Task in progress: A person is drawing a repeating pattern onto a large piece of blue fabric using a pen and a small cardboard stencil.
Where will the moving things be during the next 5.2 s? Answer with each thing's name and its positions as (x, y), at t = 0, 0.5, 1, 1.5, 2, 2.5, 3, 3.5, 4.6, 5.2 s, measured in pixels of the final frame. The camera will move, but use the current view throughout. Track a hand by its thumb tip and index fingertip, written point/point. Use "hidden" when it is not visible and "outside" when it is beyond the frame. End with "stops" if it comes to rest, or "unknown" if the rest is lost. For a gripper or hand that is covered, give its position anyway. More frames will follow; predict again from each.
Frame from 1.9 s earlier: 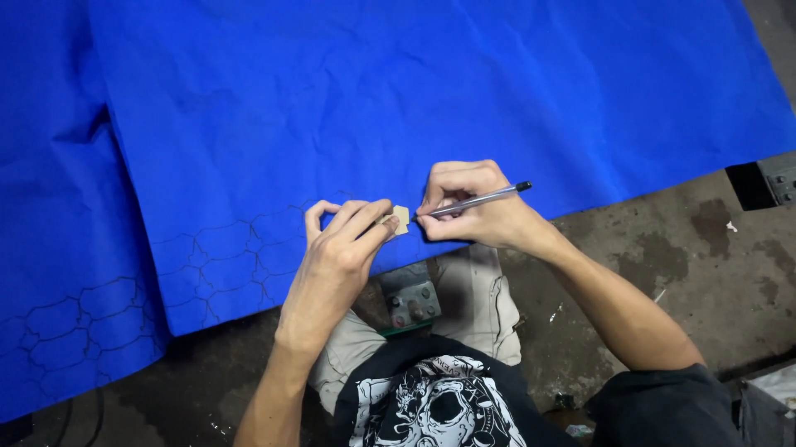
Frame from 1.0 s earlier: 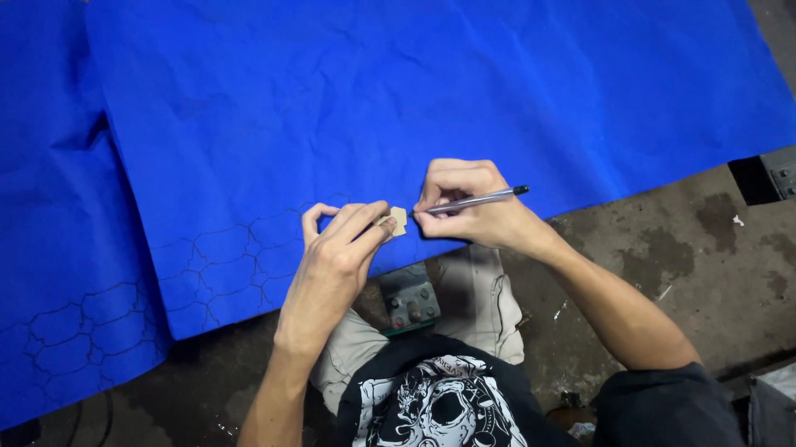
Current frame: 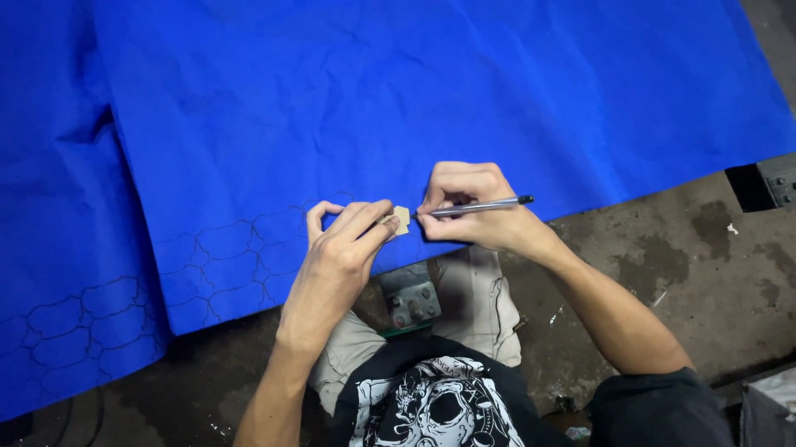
clear ballpoint pen with black end: (474, 207) (477, 183) (460, 183) (467, 188) (465, 188) (462, 188) (460, 187) (469, 190) (468, 189) (486, 173)
left hand: (390, 235)/(398, 231) (390, 236)/(393, 234) (392, 235)/(395, 228) (390, 233)/(395, 226) (398, 233)/(396, 219) (402, 240)/(397, 221) (406, 243)/(398, 222) (407, 246)/(397, 221) (410, 250)/(397, 222) (403, 245)/(398, 224)
right hand: (412, 215)/(430, 219) (422, 202)/(428, 193) (404, 202)/(413, 199) (405, 204)/(421, 204) (404, 204)/(419, 205) (402, 203)/(415, 203) (402, 203)/(414, 204) (404, 205)/(421, 205) (405, 205)/(422, 205) (420, 183)/(433, 182)

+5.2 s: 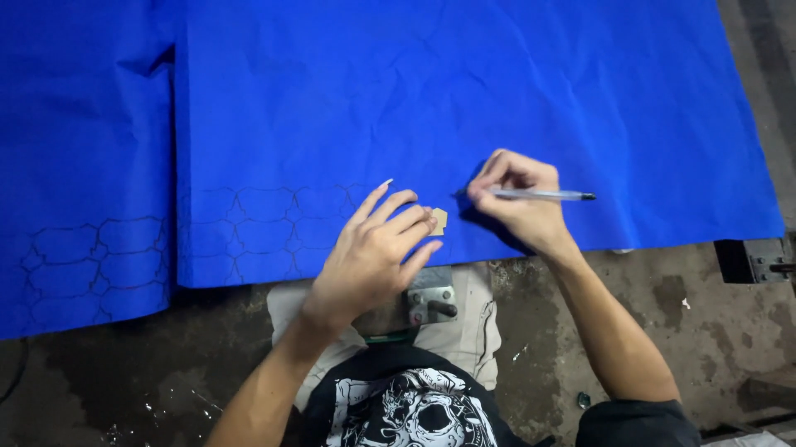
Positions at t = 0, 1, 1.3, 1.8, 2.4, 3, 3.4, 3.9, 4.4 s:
clear ballpoint pen with black end: (527, 194) (488, 229) (515, 188) (500, 219) (502, 220) (469, 206) (457, 206) (450, 214) (451, 213)
small cardboard stencil: (434, 222) (415, 227) (424, 229) (425, 227) (424, 227) (419, 236) (415, 241) hidden hidden
left hand: (438, 243)/(436, 223) (424, 227)/(425, 220) (427, 231)/(429, 224) (426, 232)/(433, 221) (425, 235)/(434, 222) (422, 228)/(420, 223) (416, 231)/(417, 224) stops
right hand: (463, 190)/(474, 192) (428, 237)/(429, 228) (453, 192)/(449, 196) (445, 212)/(444, 208) (445, 215)/(446, 209) (415, 224)/(408, 217) (408, 232)/(411, 227) (401, 238)/(403, 232) (405, 233)/(406, 233)

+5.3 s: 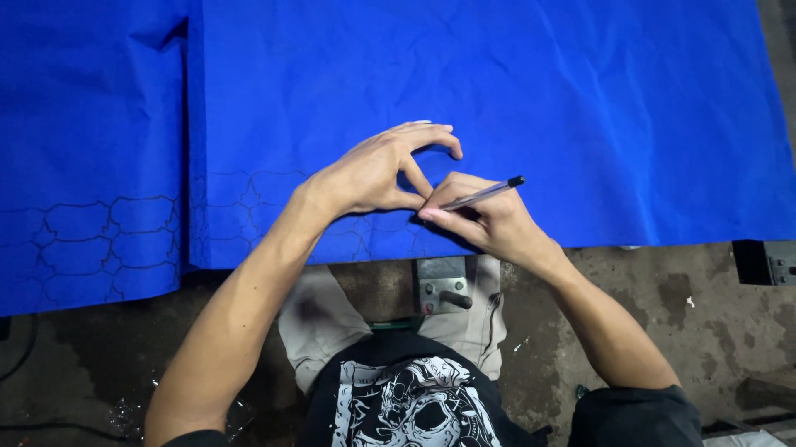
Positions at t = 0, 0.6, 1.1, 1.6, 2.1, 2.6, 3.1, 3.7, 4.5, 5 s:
clear ballpoint pen with black end: (473, 199) (471, 195) (468, 196) (467, 194) (466, 194) (468, 199) (468, 198) (533, 199) (543, 157) (481, 139)
small cardboard stencil: hidden hidden hidden hidden hidden hidden hidden (439, 215) (449, 202) (445, 201)
left hand: (430, 214)/(432, 207) (431, 214)/(433, 207) (430, 214)/(429, 209) (429, 216)/(431, 211) (429, 215)/(429, 211) (429, 215)/(431, 210) (430, 216)/(434, 209) (440, 221)/(448, 208) (432, 222)/(452, 204) (456, 255)/(448, 214)
right hand: (421, 213)/(421, 216) (424, 213)/(424, 216) (423, 212)/(421, 216) (421, 214)/(421, 217) (422, 217)/(423, 219) (423, 216)/(424, 220) (422, 218)/(420, 219) (481, 181)/(477, 176) (491, 160)/(479, 155) (438, 169)/(434, 174)

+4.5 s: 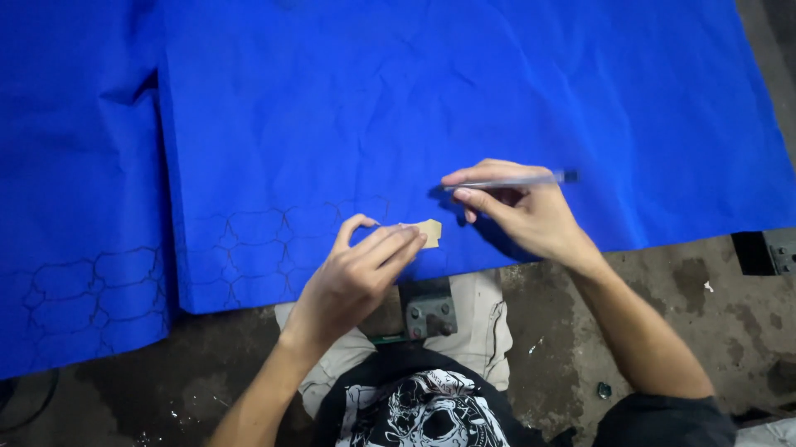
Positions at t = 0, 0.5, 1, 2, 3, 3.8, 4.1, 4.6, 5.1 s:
clear ballpoint pen with black end: (509, 183) (447, 168) (436, 168) (424, 172) (425, 168) stops
left hand: (406, 256)/(424, 236) (435, 285)/(422, 245) (427, 275)/(427, 239) (417, 269)/(422, 237) stops
right hand: (457, 190)/(445, 186) (406, 203)/(404, 207) (401, 206)/(406, 211) (393, 209)/(394, 212) (394, 205)/(401, 209) (396, 208)/(397, 210) (397, 202)/(415, 209) (400, 200)/(416, 208) (399, 203)/(420, 215)

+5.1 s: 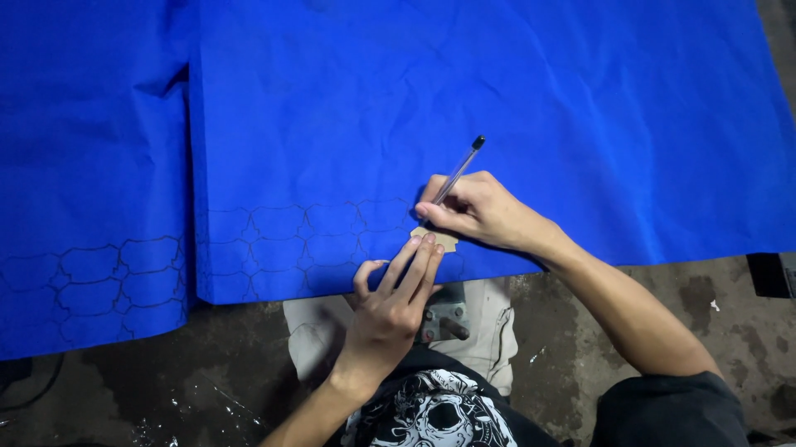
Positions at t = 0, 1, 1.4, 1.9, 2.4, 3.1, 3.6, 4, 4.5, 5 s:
clear ballpoint pen with black end: (453, 179) (450, 183) (457, 183) (463, 175) (459, 182) (465, 175) (461, 181) (466, 173) (550, 195) (528, 199)
small cardboard stencil: (434, 240) (434, 239) (435, 241) (435, 239) (435, 239) (436, 238) (436, 239) (435, 238) (400, 251) (403, 218)
left hand: (435, 278)/(441, 248) (435, 281)/(441, 247) (435, 280)/(441, 248) (432, 283)/(441, 249) (435, 281)/(442, 246) (435, 282)/(443, 247) (436, 279)/(442, 247) (435, 280)/(442, 248) (405, 292)/(407, 263) (400, 249)/(406, 225)
right hand: (419, 211)/(438, 224) (421, 215)/(421, 219) (426, 213)/(442, 225) (435, 208)/(449, 219) (431, 213)/(439, 221) (438, 205)/(454, 215) (433, 215)/(441, 221) (442, 205)/(459, 216) (490, 194)/(483, 194) (477, 215)/(472, 214)

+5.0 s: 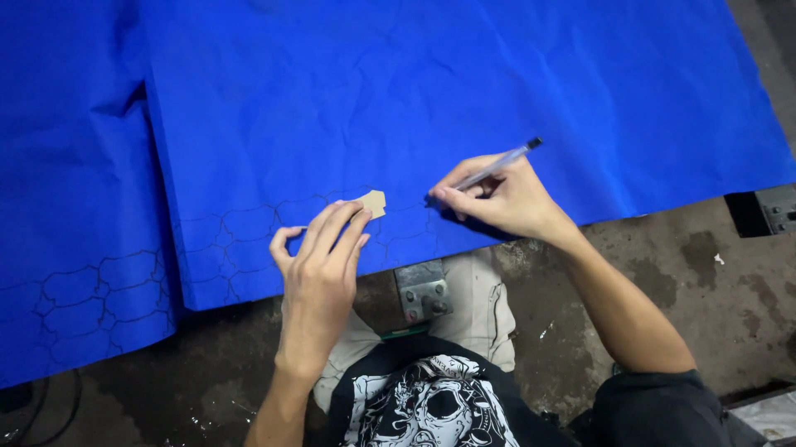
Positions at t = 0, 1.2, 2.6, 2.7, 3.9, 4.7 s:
left hand: (367, 236)/(371, 212) (370, 222)/(373, 203) (367, 222)/(370, 203) (367, 222)/(370, 203) (363, 220)/(362, 194) (362, 222)/(361, 197)
right hand: (439, 193)/(434, 194) (431, 193)/(436, 199) (430, 194)/(437, 202) (428, 197)/(436, 205) (422, 186)/(430, 197) (422, 187)/(430, 197)

